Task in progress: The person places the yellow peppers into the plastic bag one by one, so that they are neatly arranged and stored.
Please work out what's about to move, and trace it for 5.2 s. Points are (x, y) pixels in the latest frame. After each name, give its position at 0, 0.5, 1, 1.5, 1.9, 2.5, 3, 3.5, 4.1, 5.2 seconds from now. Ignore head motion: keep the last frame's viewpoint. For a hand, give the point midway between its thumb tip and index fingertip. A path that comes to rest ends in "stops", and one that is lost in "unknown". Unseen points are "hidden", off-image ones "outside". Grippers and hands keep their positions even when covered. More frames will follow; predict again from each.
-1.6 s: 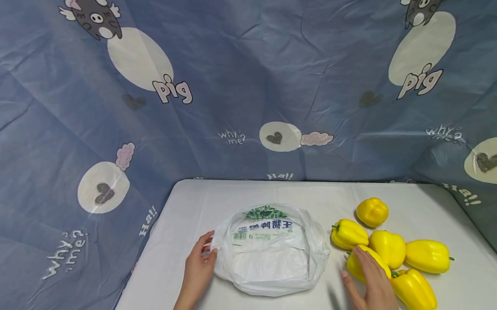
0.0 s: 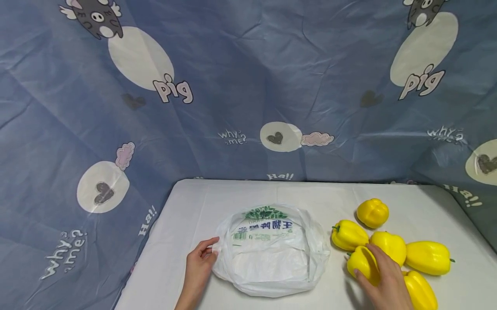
yellow bell pepper: (365, 265) (362, 266) (360, 268) (359, 269) (357, 266) (349, 256) (341, 253) (333, 253) (323, 250) (305, 245)
right hand: (355, 258) (351, 261) (353, 264) (353, 264) (351, 259) (342, 253) (337, 250) (329, 249) (320, 247) (304, 240)

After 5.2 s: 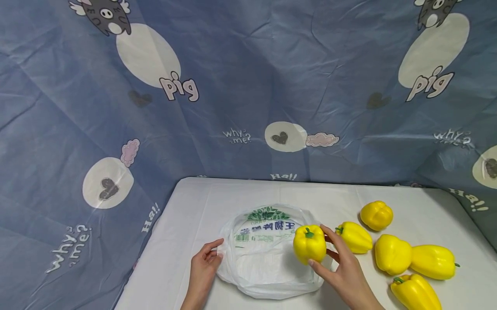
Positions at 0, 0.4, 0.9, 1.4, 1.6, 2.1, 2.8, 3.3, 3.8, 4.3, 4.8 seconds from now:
yellow bell pepper: (310, 245) (305, 243) (300, 239) (295, 236) (293, 236) (288, 237) (281, 236) (277, 234) (273, 232) (268, 231) (263, 231)
right hand: (307, 241) (303, 238) (297, 234) (292, 231) (289, 230) (284, 230) (276, 228) (272, 228) (267, 225) (262, 225) (257, 224)

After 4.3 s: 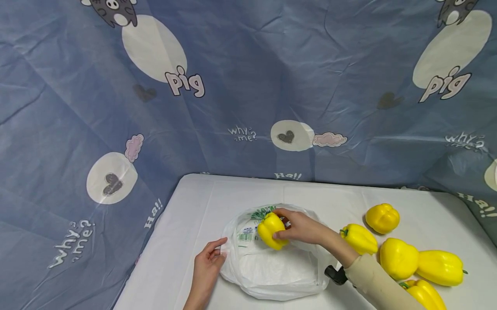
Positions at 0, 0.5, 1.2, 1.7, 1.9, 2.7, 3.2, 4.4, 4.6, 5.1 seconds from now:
yellow bell pepper: (273, 232) (267, 231) (259, 231) (255, 230) (254, 230) stops
right hand: (266, 225) (261, 224) (255, 224) (252, 222) (252, 222) (252, 221) (259, 220) (274, 222) (279, 225) (290, 229)

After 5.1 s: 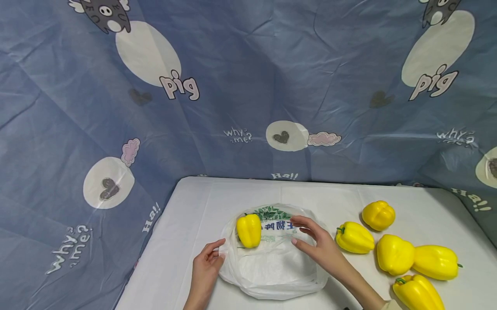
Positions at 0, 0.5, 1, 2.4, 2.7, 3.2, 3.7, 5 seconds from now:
yellow bell pepper: (355, 238) (355, 238) (355, 238) (353, 237) (353, 237) (352, 238) (351, 237) (346, 225)
right hand: (287, 228) (303, 228) (318, 231) (343, 226) (342, 227) (343, 230) (343, 231) (346, 220)

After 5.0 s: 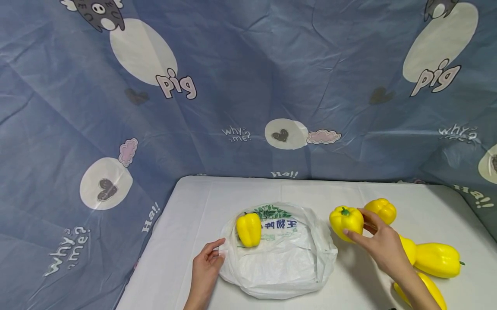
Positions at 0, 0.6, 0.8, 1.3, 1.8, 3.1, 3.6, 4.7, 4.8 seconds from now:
yellow bell pepper: (346, 224) (336, 219) (331, 219) (317, 223) (305, 227) (290, 234) (286, 234) (274, 229) (274, 229)
right hand: (346, 219) (336, 215) (331, 217) (316, 218) (303, 221) (283, 225) (280, 222) (270, 219) (270, 218)

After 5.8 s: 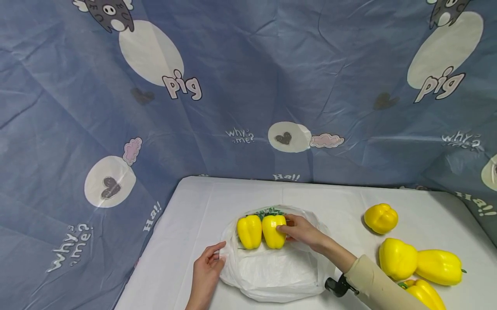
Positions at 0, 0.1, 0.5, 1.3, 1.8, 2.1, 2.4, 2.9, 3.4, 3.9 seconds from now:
right hand: (273, 223) (273, 223) (276, 222) (285, 221) (292, 225) (295, 228) (301, 228) (317, 228) (336, 225) (356, 219)

